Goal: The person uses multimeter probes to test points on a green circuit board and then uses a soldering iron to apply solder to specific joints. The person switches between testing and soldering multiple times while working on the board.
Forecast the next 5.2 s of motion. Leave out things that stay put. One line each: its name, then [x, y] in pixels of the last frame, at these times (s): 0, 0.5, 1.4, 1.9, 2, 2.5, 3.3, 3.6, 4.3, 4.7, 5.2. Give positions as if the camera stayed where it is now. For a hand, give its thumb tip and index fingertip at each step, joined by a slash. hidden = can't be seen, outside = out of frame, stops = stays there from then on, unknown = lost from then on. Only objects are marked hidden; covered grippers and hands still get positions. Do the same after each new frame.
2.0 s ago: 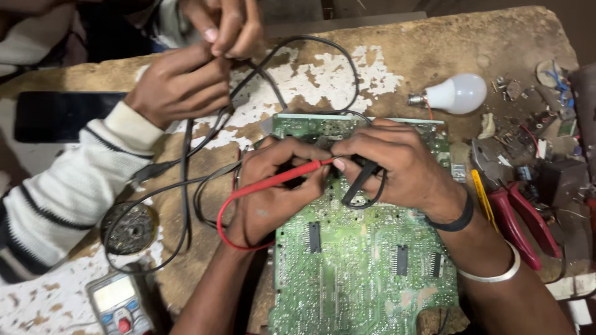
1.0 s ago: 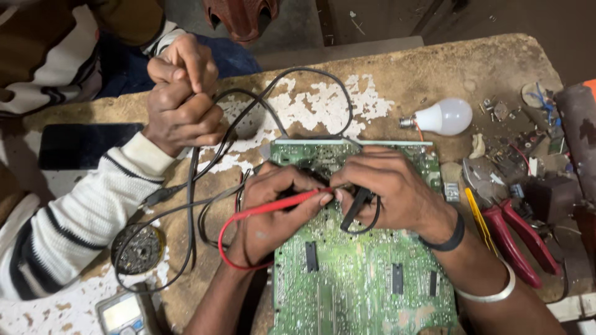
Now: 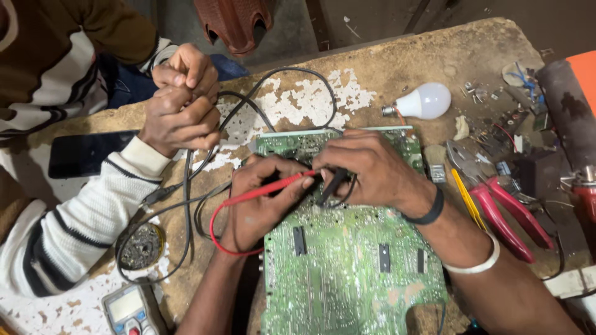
red multimeter probe: [270, 188] [243, 193] [265, 194] [261, 193] [256, 197] [265, 195] stops
black multimeter probe: [332, 185] [334, 176] [367, 148] [366, 212] [347, 216] [362, 134] [360, 132] [360, 133] [357, 133] [361, 133] [367, 127]
left hand: [310, 180]/[303, 176] [282, 170]/[280, 169] [304, 189]/[290, 185] [302, 185]/[289, 182] [302, 191]/[287, 187] [302, 187]/[291, 186] stops
right hand: [328, 178]/[323, 168] [314, 182]/[314, 163] [332, 164]/[326, 166] [326, 216]/[314, 185] [313, 220]/[307, 201] [338, 139]/[335, 150] [334, 143]/[335, 157] [332, 145]/[334, 159] [332, 144]/[333, 158] [336, 140]/[335, 154] [343, 125]/[339, 135]

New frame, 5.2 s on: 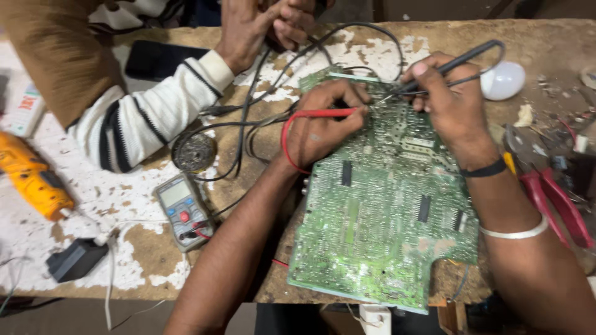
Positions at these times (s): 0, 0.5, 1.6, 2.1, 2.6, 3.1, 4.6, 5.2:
red multimeter probe: [329, 113] [331, 111] [331, 111] [321, 110] [282, 38] [349, 108] [325, 100] [333, 106]
black multimeter probe: [443, 69] [470, 79] [446, 68] [438, 68] [444, 70] [441, 64] [437, 71] [438, 69]
left hand: [367, 112]/[357, 109] [365, 114]/[355, 112] [368, 112]/[357, 112] [368, 100]/[362, 97] [244, 54]/outside [378, 93]/[382, 82] [346, 92]/[355, 45] [359, 96]/[365, 43]
right hand: [420, 63]/[410, 76] [435, 71]/[419, 85] [418, 77]/[406, 93] [422, 76]/[408, 91] [416, 74]/[402, 93] [417, 72]/[403, 88] [410, 73]/[401, 85] [408, 71]/[399, 83]

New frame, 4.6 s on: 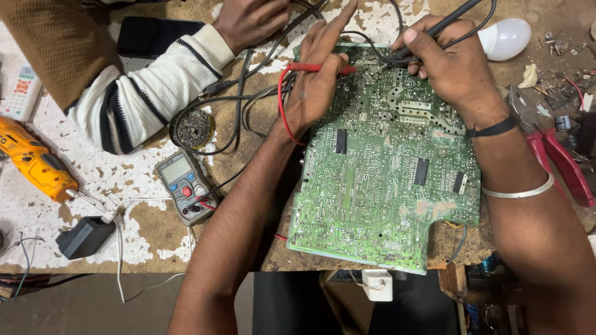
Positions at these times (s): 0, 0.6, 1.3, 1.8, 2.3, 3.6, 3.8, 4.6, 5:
left hand: [340, 58]/[348, 6] [353, 60]/[357, 2] [350, 60]/[362, 5] [352, 59]/[364, 3] [352, 54]/[362, 13] [346, 57]/[356, 28] [345, 59]/[356, 28] [350, 60]/[365, 48] [350, 60]/[365, 53]

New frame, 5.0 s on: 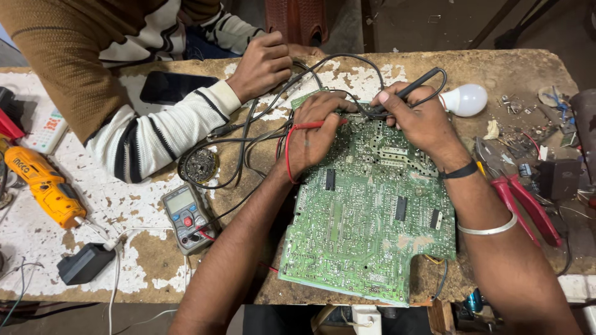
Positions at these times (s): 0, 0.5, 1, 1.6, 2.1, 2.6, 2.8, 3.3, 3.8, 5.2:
red multimeter probe: [319, 124] [319, 126] [318, 126] [318, 127] [317, 127] [316, 129] [313, 131] [314, 131] [312, 129] [312, 143]
black multimeter probe: [406, 91] [404, 94] [405, 93] [406, 94] [423, 84] [414, 88] [404, 95] [407, 93] [404, 93] [389, 115]
left hand: [337, 118]/[350, 112] [333, 118]/[346, 122] [333, 117]/[345, 122] [333, 120]/[345, 122] [333, 119]/[343, 121] [332, 119]/[339, 119] [329, 119]/[336, 120] [328, 119]/[338, 118] [329, 112]/[340, 117] [329, 137]/[333, 125]
right hand: [382, 97]/[375, 104] [380, 99]/[374, 107] [379, 99]/[374, 108] [382, 100]/[376, 108] [399, 82]/[389, 95] [396, 82]/[387, 101] [406, 81]/[390, 105] [391, 87]/[379, 111] [385, 89]/[375, 111] [381, 111]/[365, 125]

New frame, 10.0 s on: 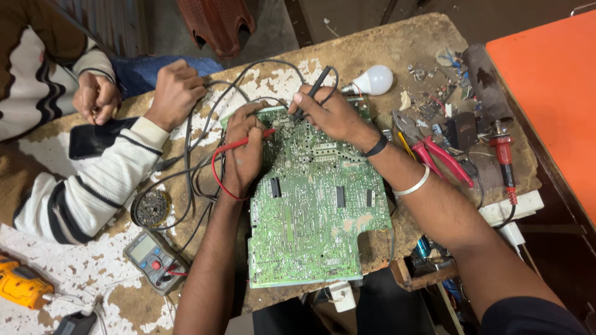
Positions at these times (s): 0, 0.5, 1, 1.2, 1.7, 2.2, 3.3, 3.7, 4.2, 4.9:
red multimeter probe: [243, 141] [244, 145] [273, 145] [283, 159] [284, 170] [276, 160] [276, 160] [276, 160] [285, 158] [277, 149]
black multimeter probe: [312, 92] [317, 98] [320, 104] [309, 127] [307, 158] [255, 143] [255, 143] [255, 143] [274, 164] [253, 145]
left hand: [258, 127]/[261, 133] [256, 125]/[260, 131] [296, 142]/[258, 100] [308, 153]/[267, 101] [275, 173]/[260, 112] [362, 278]/[384, 251] [371, 281]/[387, 265] [252, 139]/[251, 124] [259, 164]/[274, 144] [234, 131]/[226, 121]
right hand: [298, 97]/[295, 114] [298, 98]/[295, 114] [303, 114]/[290, 107] [292, 142]/[281, 126] [304, 151]/[284, 147] [284, 127]/[262, 117] [295, 142]/[279, 136] [303, 131]/[292, 130] [300, 162]/[289, 151] [293, 135]/[288, 132]

